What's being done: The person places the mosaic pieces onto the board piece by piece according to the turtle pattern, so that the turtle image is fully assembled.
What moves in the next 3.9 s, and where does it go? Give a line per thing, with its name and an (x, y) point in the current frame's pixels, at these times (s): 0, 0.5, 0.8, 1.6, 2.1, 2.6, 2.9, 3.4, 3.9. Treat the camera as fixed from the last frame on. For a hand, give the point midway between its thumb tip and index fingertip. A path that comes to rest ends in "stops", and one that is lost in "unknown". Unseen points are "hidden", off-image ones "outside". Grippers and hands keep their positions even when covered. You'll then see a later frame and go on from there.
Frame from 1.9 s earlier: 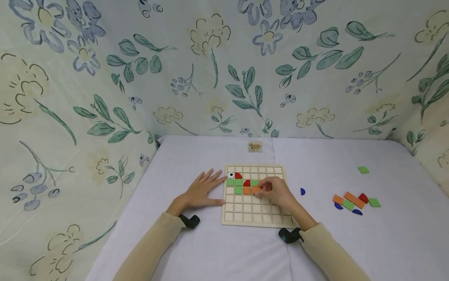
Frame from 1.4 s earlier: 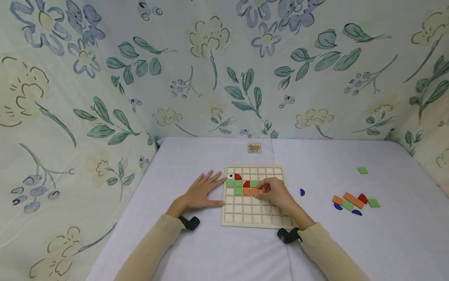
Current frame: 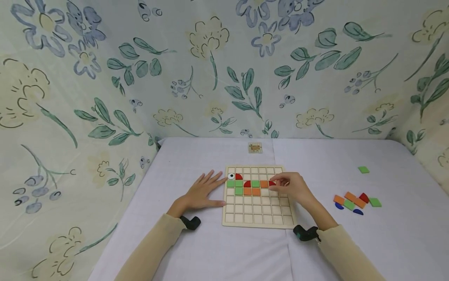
right hand: (274, 185) (306, 184) (327, 188) (360, 202) (359, 206) stops

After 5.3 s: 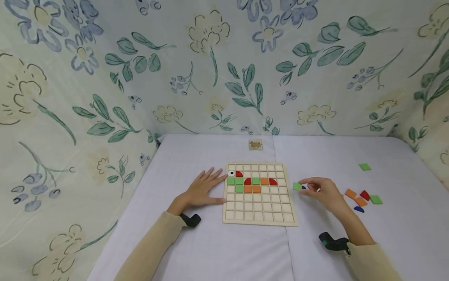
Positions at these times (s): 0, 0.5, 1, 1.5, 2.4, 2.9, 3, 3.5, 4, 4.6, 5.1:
green square tile: (297, 187) (278, 187) (268, 189) stops
right hand: (304, 189) (283, 189) (274, 190) (271, 190) (270, 189) (286, 186) (294, 185) (330, 189) (344, 197) stops

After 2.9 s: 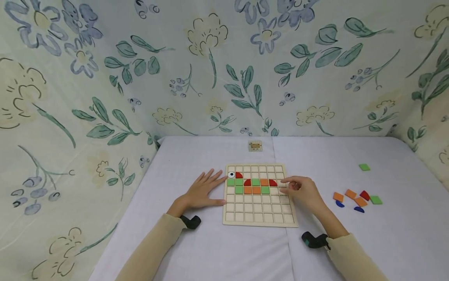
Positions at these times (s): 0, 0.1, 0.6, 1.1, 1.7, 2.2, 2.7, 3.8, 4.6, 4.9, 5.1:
orange square tile: (338, 197) (338, 197) (338, 197) (338, 197) (338, 197) (337, 197) (336, 197) (334, 195) (307, 191) (296, 190) (289, 190)
right hand: (286, 187) (293, 186) (329, 190) (344, 197) (344, 199) (344, 199) (342, 199) (339, 197) (312, 193) (300, 192) (294, 192)

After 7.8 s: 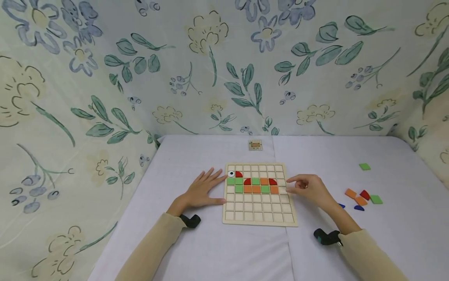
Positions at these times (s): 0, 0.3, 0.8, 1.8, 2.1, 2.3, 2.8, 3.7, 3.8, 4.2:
right hand: (292, 188) (308, 189) (322, 192) (313, 188) (311, 189) stops

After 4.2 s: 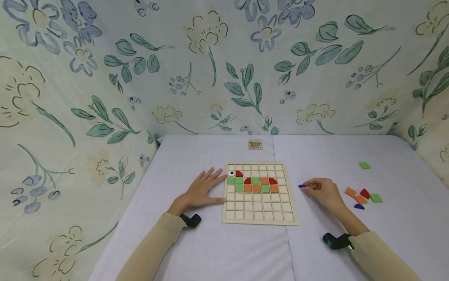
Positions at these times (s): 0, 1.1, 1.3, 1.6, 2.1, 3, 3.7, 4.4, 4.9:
blue semicircle tile: (302, 186) (293, 186) (288, 186) (285, 187) stops
right hand: (308, 189) (300, 188) (294, 189) (291, 190) (290, 190) (289, 190) (314, 183) (364, 185) (375, 188)

